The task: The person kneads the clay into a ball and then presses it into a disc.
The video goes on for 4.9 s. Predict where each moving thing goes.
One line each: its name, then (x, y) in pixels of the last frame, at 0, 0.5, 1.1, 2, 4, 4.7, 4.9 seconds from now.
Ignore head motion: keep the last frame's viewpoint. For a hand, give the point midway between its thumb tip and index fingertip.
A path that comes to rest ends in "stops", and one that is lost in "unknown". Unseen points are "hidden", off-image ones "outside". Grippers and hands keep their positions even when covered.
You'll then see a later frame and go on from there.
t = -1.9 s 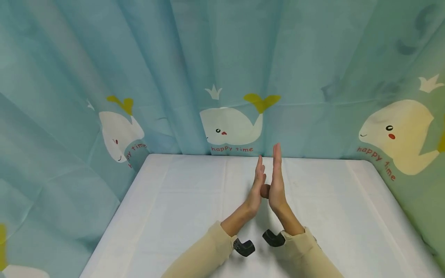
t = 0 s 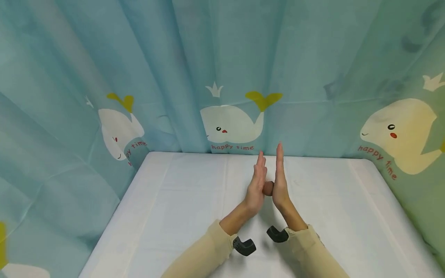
brown clay ball: (268, 188) (266, 191) (266, 191) (265, 191) (257, 194) (266, 197) (269, 194)
right hand: (280, 155) (274, 158) (277, 156) (273, 163) (271, 166) (276, 162) (281, 160)

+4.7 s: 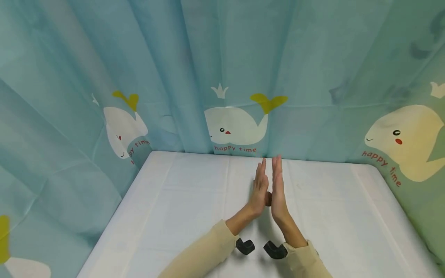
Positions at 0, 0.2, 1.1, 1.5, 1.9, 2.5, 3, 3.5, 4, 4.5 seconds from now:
left hand: (263, 165) (266, 165) (258, 158) (261, 160) (266, 166) (267, 165) (266, 162) (259, 158) (261, 154) (260, 152)
right hand: (280, 164) (284, 163) (272, 168) (277, 167) (285, 158) (290, 154) (282, 159) (272, 167) (276, 166) (276, 165)

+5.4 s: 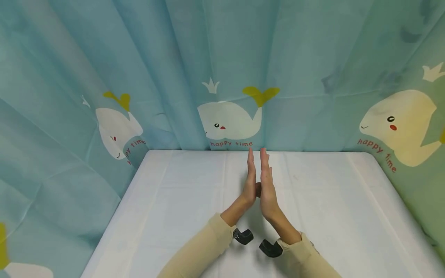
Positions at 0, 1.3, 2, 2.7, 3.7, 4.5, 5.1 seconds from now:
brown clay ball: (259, 189) (262, 191) (265, 187) (263, 186) (264, 190) (269, 186) (269, 187)
left hand: (251, 154) (255, 159) (255, 159) (251, 152) (257, 158) (256, 155) (262, 155)
right hand: (266, 159) (271, 153) (275, 152) (272, 157) (273, 154) (281, 152) (282, 156)

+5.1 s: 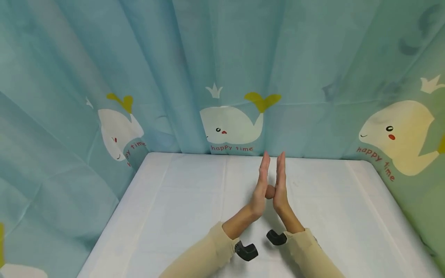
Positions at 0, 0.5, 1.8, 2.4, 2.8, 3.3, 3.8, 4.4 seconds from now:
right hand: (283, 161) (279, 154) (280, 162) (281, 157) (275, 157) (278, 159) (276, 165) (277, 163)

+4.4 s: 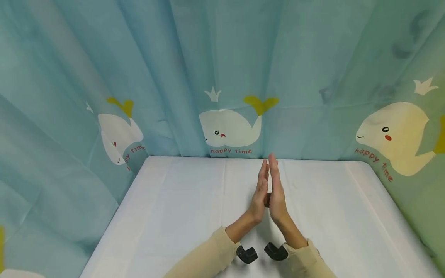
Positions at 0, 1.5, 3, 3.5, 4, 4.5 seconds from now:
brown clay ball: (268, 200) (261, 198) (266, 193) (261, 194) (256, 193) (261, 192)
left hand: (263, 168) (253, 159) (257, 162) (255, 161) (252, 153) (254, 158)
right hand: (275, 164) (270, 171) (276, 157) (268, 164) (267, 174) (269, 166)

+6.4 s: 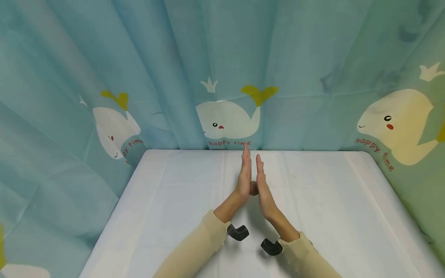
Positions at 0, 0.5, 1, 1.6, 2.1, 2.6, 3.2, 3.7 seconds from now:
brown clay ball: (254, 188) (264, 187) (254, 187) (256, 187) (259, 189) (267, 190) stops
left hand: (247, 150) (253, 160) (248, 153) (249, 151) (251, 150) (261, 159) (257, 164) (257, 156)
right hand: (260, 162) (271, 153) (260, 161) (264, 161) (267, 164) (275, 157) (272, 151) (275, 153)

